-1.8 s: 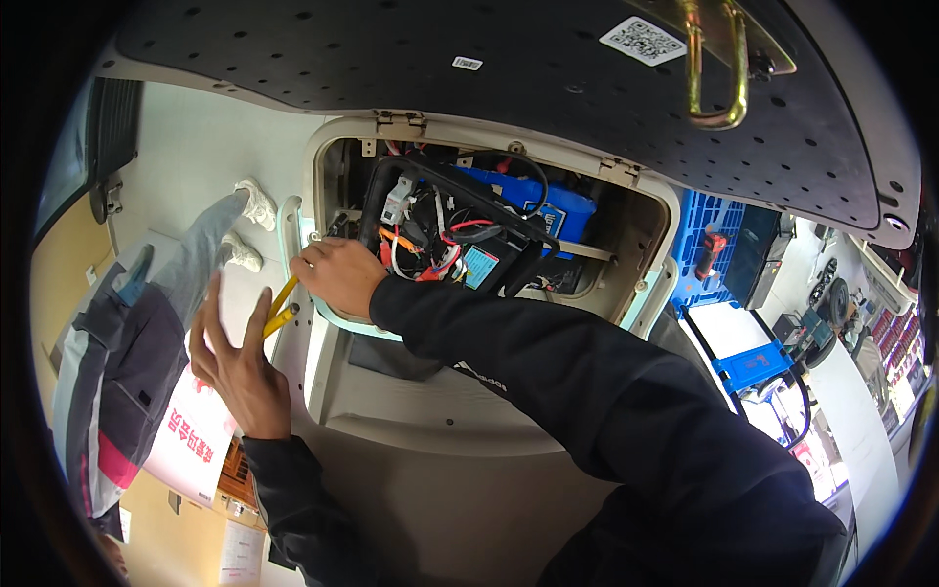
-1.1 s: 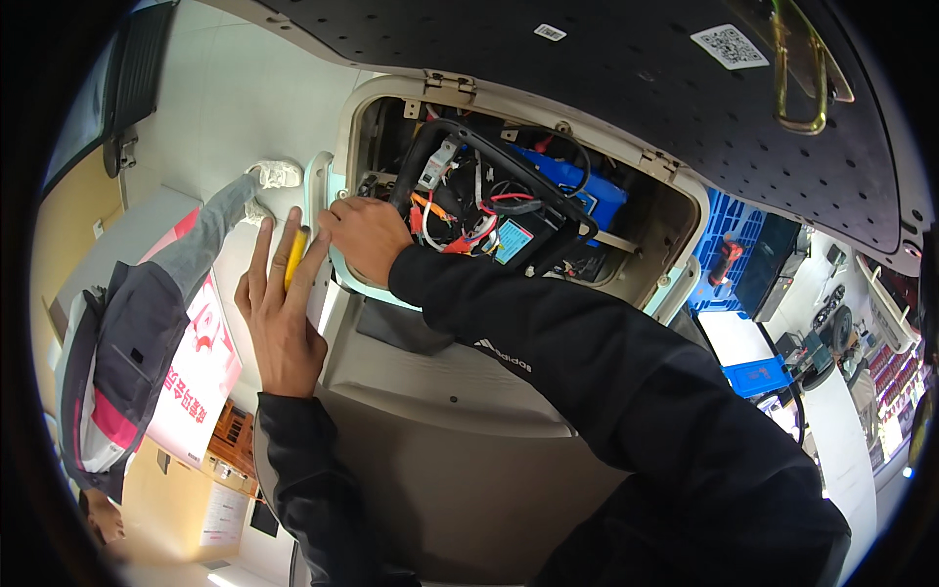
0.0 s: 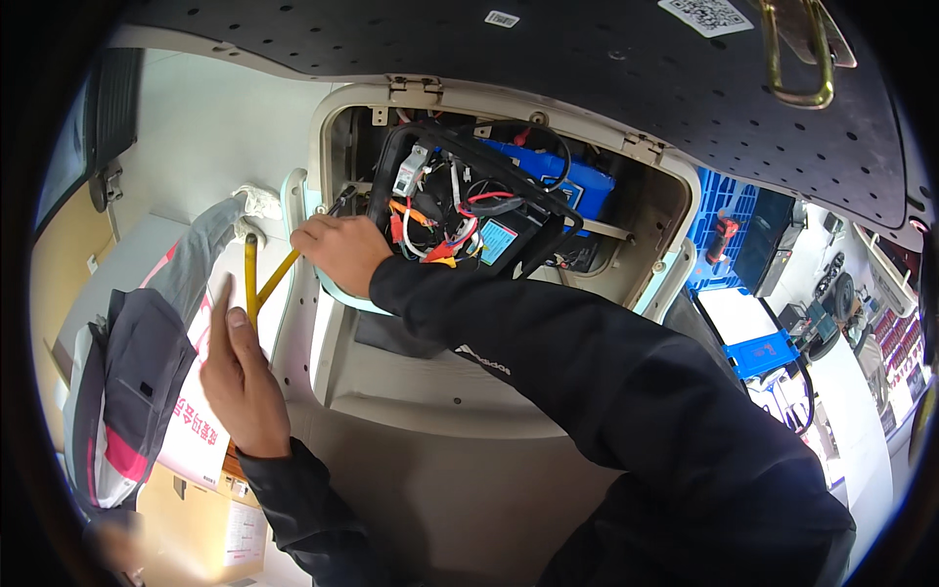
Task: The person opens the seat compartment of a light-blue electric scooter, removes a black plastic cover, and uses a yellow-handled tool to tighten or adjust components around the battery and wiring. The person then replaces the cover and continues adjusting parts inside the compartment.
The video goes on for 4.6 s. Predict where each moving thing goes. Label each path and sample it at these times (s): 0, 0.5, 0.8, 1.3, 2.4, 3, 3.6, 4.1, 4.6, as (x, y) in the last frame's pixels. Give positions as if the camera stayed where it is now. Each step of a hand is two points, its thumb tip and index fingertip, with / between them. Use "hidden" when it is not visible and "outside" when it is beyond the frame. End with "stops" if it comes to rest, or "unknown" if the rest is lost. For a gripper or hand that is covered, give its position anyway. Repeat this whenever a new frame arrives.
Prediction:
yellow T-handle socket wrench: (282, 270) (289, 274) (287, 274) (299, 258) (293, 262) (284, 274) (279, 270) (287, 264) (292, 272)
left hand: (234, 315)/(225, 283) (283, 340)/(256, 265) (252, 350)/(252, 289) (257, 328)/(266, 290) (252, 303)/(256, 320) (258, 331)/(250, 299) (237, 319)/(246, 307) (289, 323)/(267, 291) (283, 340)/(287, 280)
right hand: (318, 249)/(309, 240) (313, 262)/(294, 244) (321, 273)/(301, 249) (575, 283)/(575, 270) (577, 242)/(576, 232) (293, 300)/(274, 232) (286, 324)/(310, 322) (268, 367)/(254, 354) (372, 273)/(360, 256)

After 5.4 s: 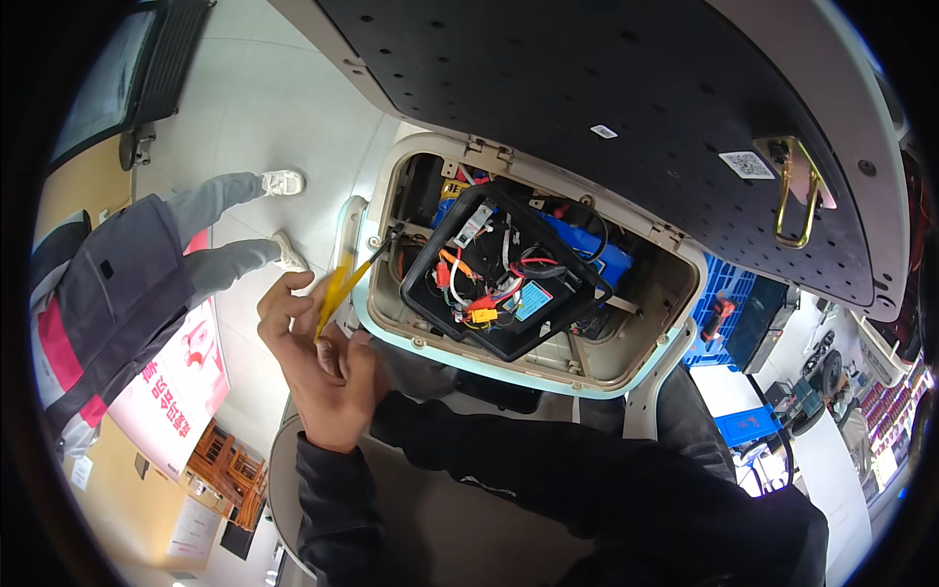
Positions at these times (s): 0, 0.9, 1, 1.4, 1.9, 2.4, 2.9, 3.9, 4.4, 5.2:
yellow T-handle socket wrench: (352, 282) (350, 290) (343, 302) (325, 299) (326, 306) (347, 301) (327, 305) (329, 284) (345, 291) (357, 290)
left hand: (348, 334)/(317, 290) (317, 345)/(329, 308) (315, 344)/(335, 327) (310, 326)/(302, 343) (306, 335)/(299, 320) (317, 327)/(320, 310) (311, 313)/(284, 315) (319, 345)/(338, 276) (307, 347)/(308, 352) (365, 342)/(356, 323)
right hand: (318, 366)/(315, 357) (381, 309)/(364, 283) (367, 305)/(344, 281) (356, 291)/(340, 282) (348, 298)/(339, 294) (346, 296)/(334, 293) (348, 303)/(331, 297) (354, 301)/(329, 285) (343, 303)/(336, 284) (288, 357)/(283, 353)

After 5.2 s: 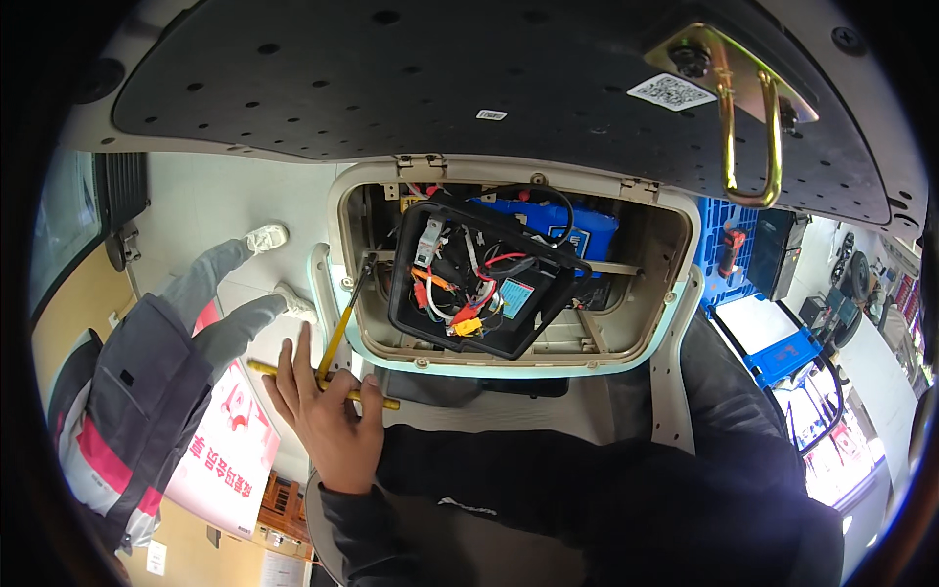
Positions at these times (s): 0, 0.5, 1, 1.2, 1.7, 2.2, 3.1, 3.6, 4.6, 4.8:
yellow T-handle socket wrench: (336, 339) (338, 331) (323, 372) (319, 297) (322, 306) (312, 320) (353, 347) (315, 314) (344, 361) (313, 354)
left hand: (356, 386)/(344, 370) (314, 401)/(318, 354) (291, 431)/(232, 413) (323, 479)/(294, 467) (284, 475)/(268, 465) (282, 475)/(270, 464) (310, 484)/(278, 471) (323, 453)/(286, 439) (312, 390)/(319, 364) (285, 385)/(264, 346)
right hand: (302, 411)/(296, 407) (412, 400)/(398, 388) (342, 379)/(317, 353) (343, 320)/(320, 294) (322, 327)/(319, 288) (315, 332)/(321, 302) (349, 339)/(342, 329) (308, 337)/(323, 306) (336, 348)/(303, 330) (334, 347)/(322, 343)

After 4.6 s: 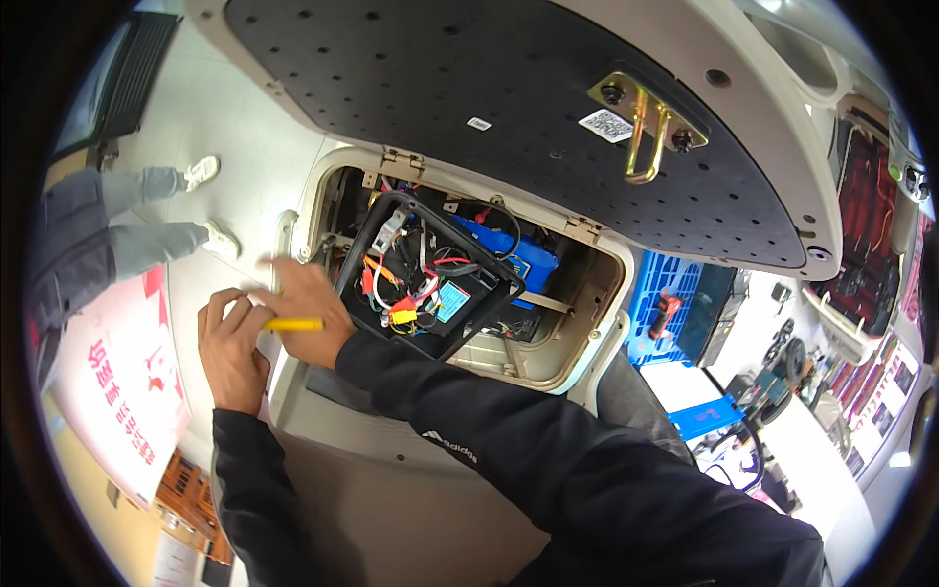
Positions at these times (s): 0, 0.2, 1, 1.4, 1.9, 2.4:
yellow T-handle socket wrench: (285, 316) (257, 302) (257, 295) (264, 306) (278, 287) (264, 305)
left hand: (247, 336)/(261, 311) (224, 322)/(219, 275) (238, 305)/(203, 295) (248, 328)/(270, 288) (249, 334)/(254, 254) (259, 300)/(243, 316)
right hand: (280, 302)/(257, 272) (277, 304)/(268, 297) (276, 292)/(267, 284) stops

